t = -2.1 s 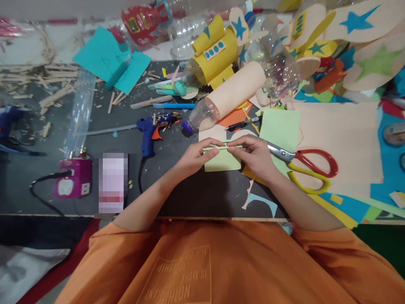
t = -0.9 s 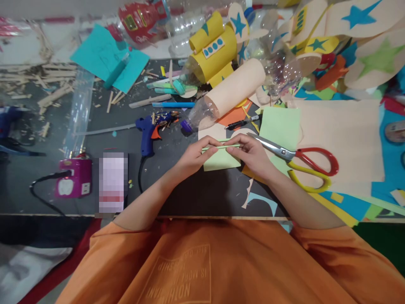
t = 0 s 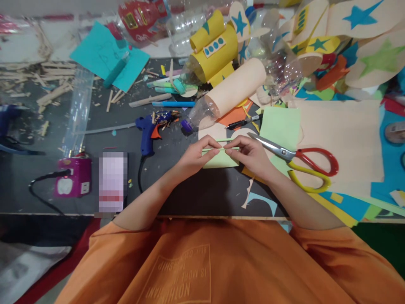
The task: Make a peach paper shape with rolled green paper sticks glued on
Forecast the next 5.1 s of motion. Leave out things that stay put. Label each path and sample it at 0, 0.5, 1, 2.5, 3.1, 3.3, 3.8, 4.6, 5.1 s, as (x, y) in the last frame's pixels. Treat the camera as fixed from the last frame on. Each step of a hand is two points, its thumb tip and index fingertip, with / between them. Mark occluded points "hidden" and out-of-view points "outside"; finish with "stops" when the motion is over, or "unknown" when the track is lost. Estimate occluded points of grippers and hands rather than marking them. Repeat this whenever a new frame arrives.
light green paper sheet rolled into a stick: (221, 157) (221, 158) (220, 156) (222, 150) (217, 148) (213, 154) (216, 163) (229, 147) (237, 137)
blue hot glue gun with orange trigger: (150, 127) (150, 127) (150, 127) (150, 127) (150, 127) (150, 127) (150, 127) (150, 127) (138, 103)
left hand: (220, 149)/(219, 151) (221, 149)/(220, 149) (220, 146)/(220, 148) (218, 148)/(220, 147) (220, 146)/(216, 146) (217, 150)/(214, 152) (223, 160)/(219, 152) (155, 126)/(148, 128) (161, 125)/(136, 118)
right hand: (222, 151)/(224, 151) (223, 149)/(222, 151) (222, 149)/(223, 149) (226, 148)/(226, 147) (226, 151)/(224, 152) (222, 158)/(220, 158) (214, 170)/(219, 167) (228, 150)/(232, 150) (236, 140)/(240, 140)

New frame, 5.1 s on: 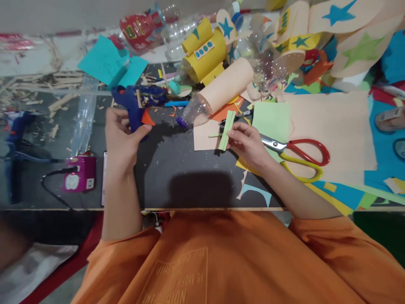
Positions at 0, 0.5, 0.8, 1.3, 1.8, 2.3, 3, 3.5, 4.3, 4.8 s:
light green paper sheet rolled into a stick: (227, 130) (233, 124) (233, 122) (232, 123) (231, 124) (230, 125) (225, 129) (222, 133) (217, 140) (216, 142)
blue hot glue gun with orange trigger: (136, 102) (174, 128) (178, 134) (186, 138) (187, 138) (187, 139) (185, 137) (182, 135) (178, 129) (175, 128)
left hand: (157, 122)/(135, 116) (185, 140)/(174, 148) (187, 145)/(174, 152) (188, 146)/(183, 149) (188, 146)/(184, 151) (189, 146)/(185, 148) (188, 145)/(184, 147) (186, 143)/(184, 145) (181, 139)/(173, 145) (181, 138)/(173, 143)
right hand: (225, 132)/(231, 134) (231, 123)/(237, 127) (232, 121)/(238, 126) (231, 123)/(235, 127) (231, 124)/(235, 127) (230, 125)/(233, 129) (225, 129)/(229, 132) (221, 134)/(226, 137) (216, 142)/(222, 144) (214, 144)/(220, 146)

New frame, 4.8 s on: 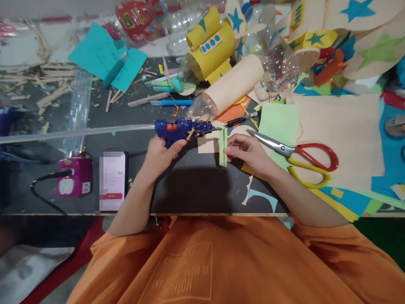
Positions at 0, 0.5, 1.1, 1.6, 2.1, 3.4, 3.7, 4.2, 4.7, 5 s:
light green paper sheet rolled into a stick: (223, 147) (224, 147) (226, 144) (227, 140) (226, 140) (229, 142) (232, 137) (226, 142) (220, 145) (219, 146)
blue hot glue gun with orange trigger: (179, 130) (134, 112) (146, 125) stops
left hand: (184, 140)/(176, 146) (154, 117)/(138, 117) (140, 131)/(127, 118) (231, 159)/(222, 130) (225, 156)/(221, 130) (216, 153)/(224, 140) (221, 153)/(219, 140) (214, 146)/(215, 148) stops
right hand: (223, 150)/(227, 150) (224, 150)/(228, 150) (227, 145)/(230, 146) (227, 144)/(231, 144) (221, 146)/(228, 147) (223, 145)/(227, 146) (229, 139)/(234, 142) (226, 145)/(229, 142) (223, 148)/(223, 146) (222, 147)/(220, 145)

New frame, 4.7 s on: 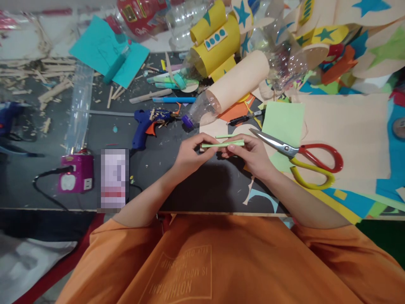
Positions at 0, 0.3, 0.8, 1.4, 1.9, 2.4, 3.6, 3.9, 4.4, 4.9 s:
left hand: (217, 147)/(217, 147) (218, 147)/(215, 147) (220, 144)/(217, 140) (218, 146)/(215, 144) (219, 148)/(213, 147) (221, 150)/(214, 150) (223, 154)/(206, 145) (223, 155)/(218, 152) (217, 151)/(211, 151) (219, 153)/(217, 154)
right hand: (226, 147)/(225, 145) (224, 146)/(223, 144) (230, 143)/(226, 143) (230, 143)/(228, 147) (223, 152)/(224, 145) (223, 153)/(220, 148) (226, 149)/(228, 150) (223, 153)/(224, 154) stops

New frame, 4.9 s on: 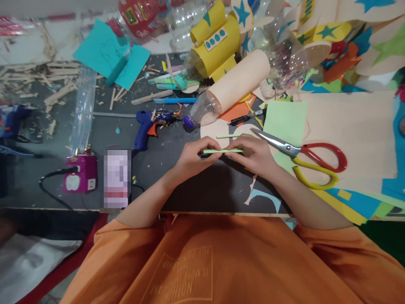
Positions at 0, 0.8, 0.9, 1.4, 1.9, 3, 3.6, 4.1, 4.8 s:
light green paper sheet rolled into a stick: (223, 151) (219, 148) (220, 148) (220, 149) (220, 150) (226, 153) (229, 152) (229, 149) (232, 140)
left hand: (220, 152)/(218, 154) (215, 150)/(213, 151) (216, 151)/(215, 151) (220, 150)/(219, 153) (221, 151)/(220, 154) (226, 156)/(226, 160) (227, 156)/(224, 168) (227, 152)/(225, 163) (218, 146)/(225, 146)
right hand: (224, 152)/(226, 154) (226, 152)/(226, 147) (225, 152)/(226, 149) (224, 151)/(226, 150) (224, 150)/(226, 150) (225, 146)/(231, 157) (220, 154)/(227, 163) (230, 141)/(235, 156) (248, 122)/(249, 139)

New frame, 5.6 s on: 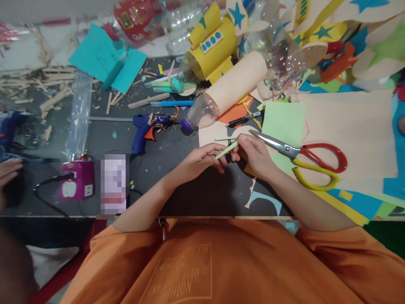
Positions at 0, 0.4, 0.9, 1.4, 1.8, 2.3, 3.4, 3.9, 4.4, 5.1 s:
light green paper sheet rolled into a stick: (227, 150) (211, 148) (194, 129) (209, 133) (207, 133) hidden (208, 147) (217, 145) stops
blue hot glue gun with orange trigger: (145, 127) (145, 127) (145, 127) (145, 127) (145, 127) (145, 127) (145, 127) (145, 127) (145, 127) (131, 98)
peach paper shape with rounded end: (213, 135) (213, 135) (210, 133) (226, 151) (234, 137) (225, 154) (254, 125) (238, 135) (257, 124) (258, 122)
thin rolled green paper stick: (227, 139) (227, 139) (227, 139) (241, 136) hidden hidden (217, 133) stops
left hand: (226, 157)/(227, 156) (217, 146)/(212, 150) (192, 129)/(194, 141) (208, 138)/(207, 132) (206, 138)/(213, 129) (215, 148)/(215, 148) (198, 132)/(200, 128) (197, 133)/(201, 137) (146, 131)/(128, 113) (158, 124)/(145, 116)
right hand: (238, 134)/(235, 153) (240, 136)/(232, 150) (218, 162)/(208, 156) (230, 147)/(232, 137) (239, 133)/(249, 113) (227, 147)/(230, 144) (250, 124)/(238, 130) (245, 126)/(227, 129) (259, 116)/(239, 128) (242, 129)/(244, 136)

